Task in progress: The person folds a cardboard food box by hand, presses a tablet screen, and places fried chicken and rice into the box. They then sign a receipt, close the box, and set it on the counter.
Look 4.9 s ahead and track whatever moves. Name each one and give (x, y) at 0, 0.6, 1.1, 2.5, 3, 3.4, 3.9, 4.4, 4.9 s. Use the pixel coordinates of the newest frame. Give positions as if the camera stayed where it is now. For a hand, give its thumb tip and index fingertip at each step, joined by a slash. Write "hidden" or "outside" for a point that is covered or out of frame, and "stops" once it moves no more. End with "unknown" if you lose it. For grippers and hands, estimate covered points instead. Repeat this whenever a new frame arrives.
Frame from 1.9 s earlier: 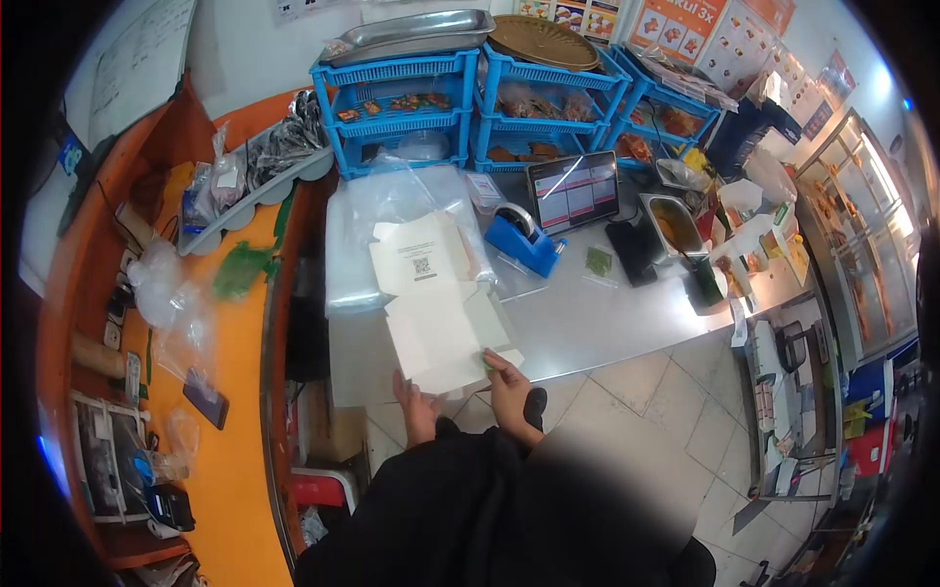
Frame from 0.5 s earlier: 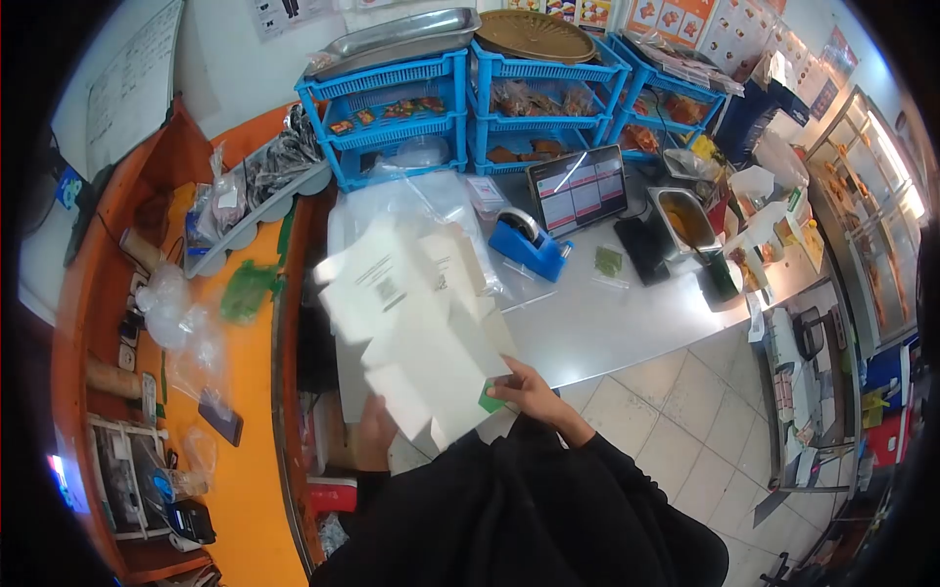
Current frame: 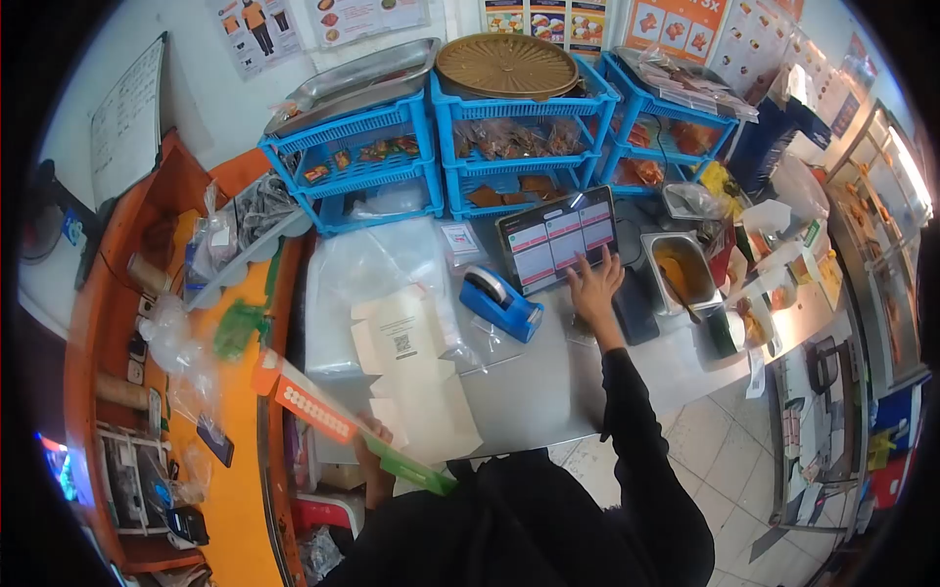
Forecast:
printed cardboard food box blank: (352, 429) (444, 385) (447, 375) (530, 328) (473, 399) (404, 426) (346, 473) (309, 477) (329, 458)
left hand: (366, 423)/(368, 410) (452, 393)/(460, 368) (457, 380)/(461, 369) (499, 383)/(497, 375) (447, 434)/(422, 405) (382, 462)/(357, 449) (315, 487)/(292, 482) (280, 471)/(275, 464) (290, 427)/(284, 412)
right hand: (570, 272)/(578, 253) (588, 268)/(591, 249) (588, 247)/(592, 227) (563, 337)/(548, 333) (494, 379)/(488, 377) (417, 432)/(417, 381) (355, 428)/(346, 399) (315, 429)/(287, 431) (343, 422)/(320, 403)

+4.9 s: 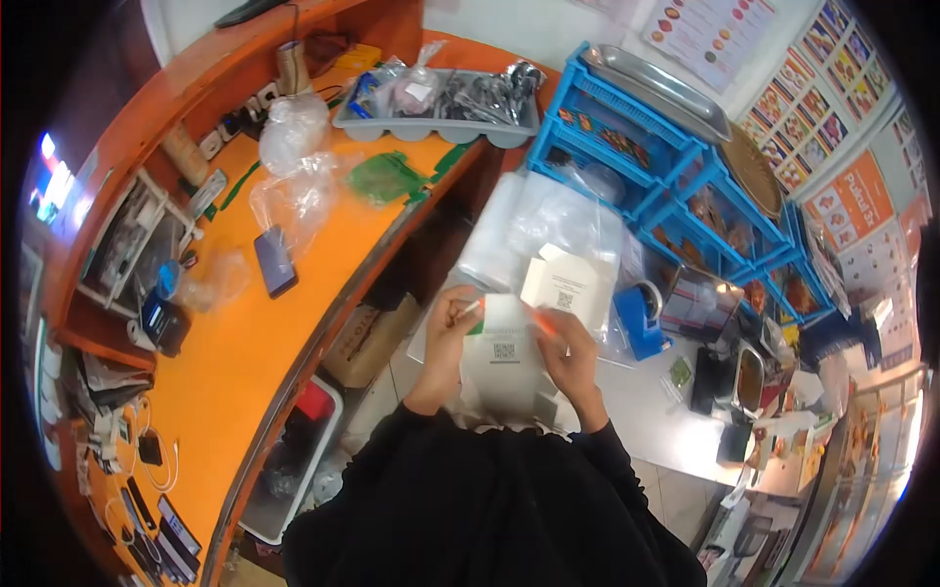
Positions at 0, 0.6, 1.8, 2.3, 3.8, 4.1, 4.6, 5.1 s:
printed cardboard food box blank: (504, 364) (594, 337) (717, 362) (699, 377) (756, 412) (743, 428) (748, 400) (728, 414)
left hand: (480, 312)/(475, 293) (508, 283)/(507, 299) (725, 414)/(722, 397) (719, 420)/(716, 405) (755, 419)/(751, 415) (757, 418)/(751, 415) (748, 423)/(748, 416) (735, 425)/(741, 409)
right hand: (542, 339)/(545, 310) (651, 386)/(654, 376) (739, 409)/(739, 407) (731, 411)/(730, 409) (727, 440)/(759, 428) (742, 432)/(754, 426) (757, 419)/(757, 413) (745, 434)/(753, 430)

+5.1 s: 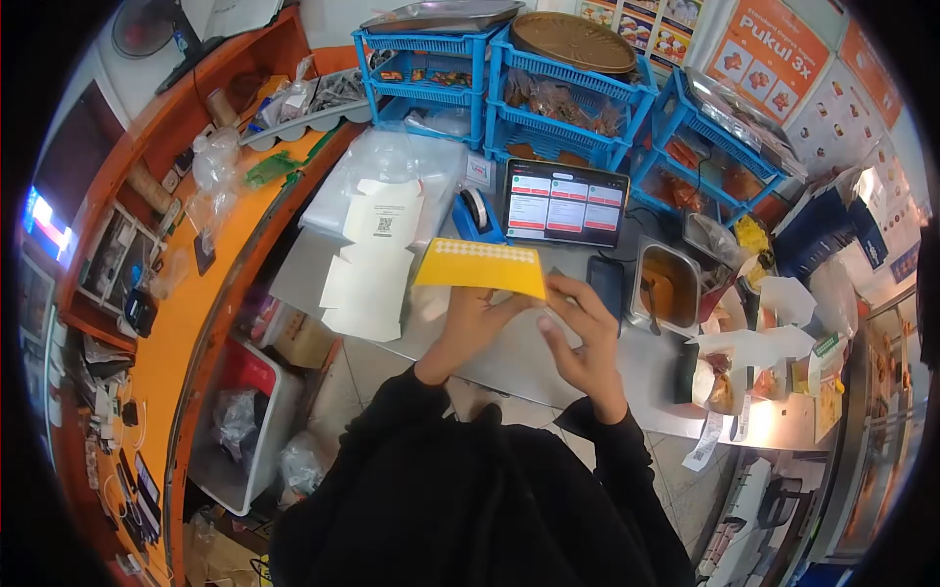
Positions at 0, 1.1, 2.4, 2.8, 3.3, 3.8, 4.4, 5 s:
printed cardboard food box blank: (482, 276) (470, 311) (495, 340) (585, 320) (585, 331) (577, 325) (578, 338) (582, 328)
left hand: (531, 302)/(531, 276) (501, 324)/(498, 315) (508, 341)/(500, 304) (531, 372)/(543, 351) (516, 330)/(541, 305) (516, 311)/(516, 307) (521, 321)/(524, 319) (520, 327)/(525, 321)
right hand: (543, 313)/(547, 301) (544, 335)/(544, 326) (541, 326)/(553, 321) (582, 315)/(585, 319) (575, 319)/(561, 323) (561, 315)/(560, 314) (555, 325)/(555, 323) (555, 326)/(557, 324)

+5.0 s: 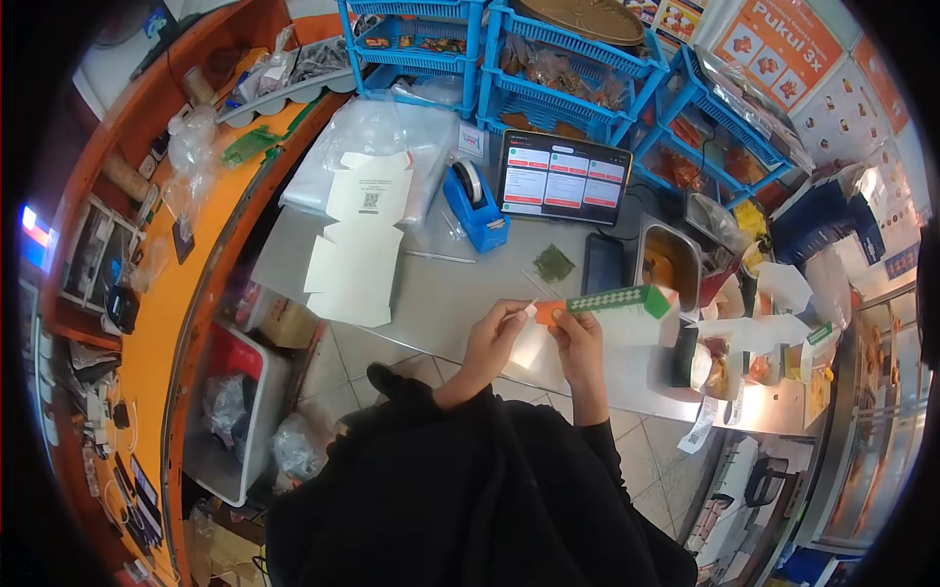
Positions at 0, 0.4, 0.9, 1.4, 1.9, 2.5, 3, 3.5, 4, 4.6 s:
printed cardboard food box blank: (587, 316) (616, 334) (628, 355) (611, 329) (596, 294) (587, 315) (602, 317) (645, 326) (649, 322) (655, 319)
left hand: (522, 315)/(527, 308) (533, 319)/(544, 312) (547, 334)/(559, 329) (548, 327)/(554, 289) (535, 310)/(541, 274) (525, 327)/(535, 320) (529, 351)/(537, 343) (575, 362)/(577, 344) (583, 338)/(582, 324) (599, 346)/(594, 338)
right hand: (558, 312)/(560, 310) (559, 322)/(563, 310) (558, 330)/(564, 320) (555, 317)/(558, 306) (632, 285)/(629, 279) (569, 344)/(574, 323) (596, 368)/(583, 306) (590, 368)/(609, 320) (586, 345)/(610, 309) (605, 334)/(619, 305)

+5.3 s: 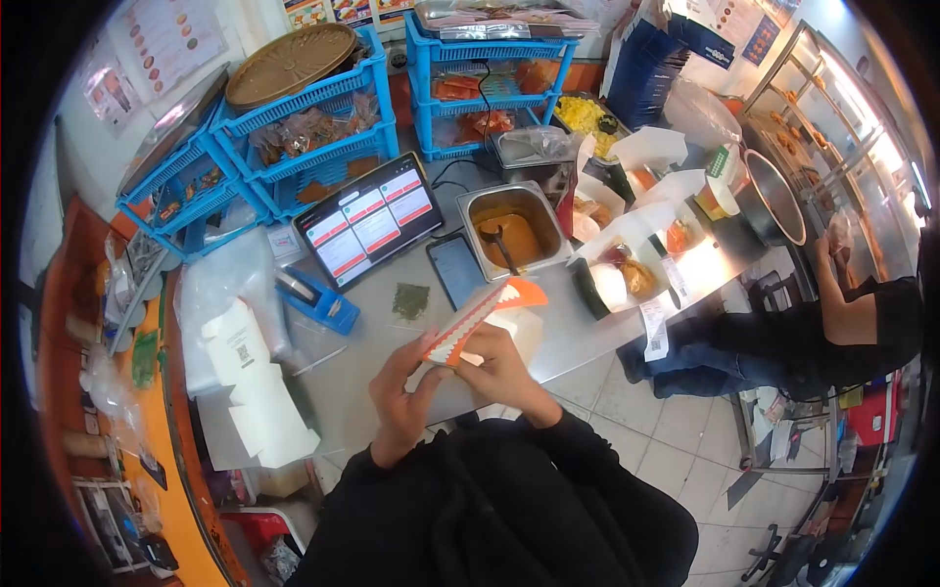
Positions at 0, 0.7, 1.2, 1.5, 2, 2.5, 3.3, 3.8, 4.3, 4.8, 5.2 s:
printed cardboard food box blank: (488, 323) (389, 365) (388, 365) (389, 368) (387, 371) (423, 340) (728, 179) stops
printed cardboard food box blank: (258, 384) (258, 384) (258, 384) (258, 384) (258, 384) (258, 384) (260, 397) (225, 396) (243, 396) (112, 538) (150, 489)
left hand: (438, 368)/(420, 342) (365, 348)/(361, 337) (380, 369)/(375, 363) (393, 381)/(390, 373) (397, 381)/(391, 359) (459, 391)/(445, 349) (314, 453)/(270, 419) (235, 445)/(238, 448) (238, 476)/(245, 450) (153, 541)/(147, 539) (170, 448)/(160, 443)
right hand: (449, 362)/(442, 354) (419, 354)/(398, 339) (402, 358)/(403, 354) (401, 367)/(403, 365) (407, 394)/(407, 381) (455, 361)/(449, 332) (726, 218)/(734, 225) (647, 240)/(645, 227) (336, 472)/(292, 415) (321, 455)/(305, 414) (483, 363)/(487, 347)

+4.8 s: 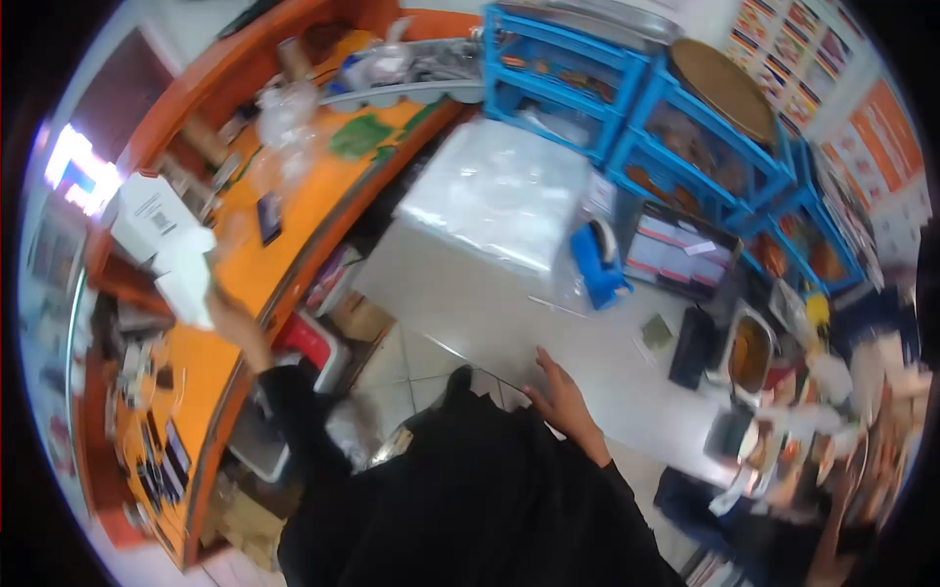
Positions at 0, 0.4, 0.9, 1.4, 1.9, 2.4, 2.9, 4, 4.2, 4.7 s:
printed cardboard food box blank: (166, 247) (245, 230) stops
printed paper receipt: (730, 493) (730, 493) (730, 492) (679, 441) (662, 418) (610, 401) (596, 392) (527, 344) (530, 340) (538, 328)
green-sided box of chicken and rice: (742, 437) (742, 437) (742, 437) (742, 437) (743, 449) (673, 408) (655, 391) stops
red-lidded box of chicken and rice: (780, 383) (780, 383) (780, 383) (780, 383) (780, 383) (780, 383) (774, 390) (723, 440) stops
thin white pen: (558, 305) (558, 305) (558, 305) (558, 305) (558, 305) (558, 305) (558, 305) (570, 310) (578, 344) (556, 369)
left hand: (222, 291)/(215, 282) (329, 231)/(321, 217) (632, 437)/(641, 435) (697, 434)/(698, 436) (686, 396)/(687, 385) (623, 393)/(628, 391) (607, 374)/(610, 365) (520, 350)/(537, 321) (520, 356)/(535, 316) (530, 357)/(540, 311)
right hand: (525, 389)/(544, 348) (671, 423)/(681, 416) (734, 487)/(737, 490) (684, 477)/(692, 472) (715, 470)/(725, 471) (666, 461)/(677, 456) (757, 415)/(761, 419) (569, 319)/(572, 304) (577, 345)/(581, 342) (554, 339)/(555, 343)

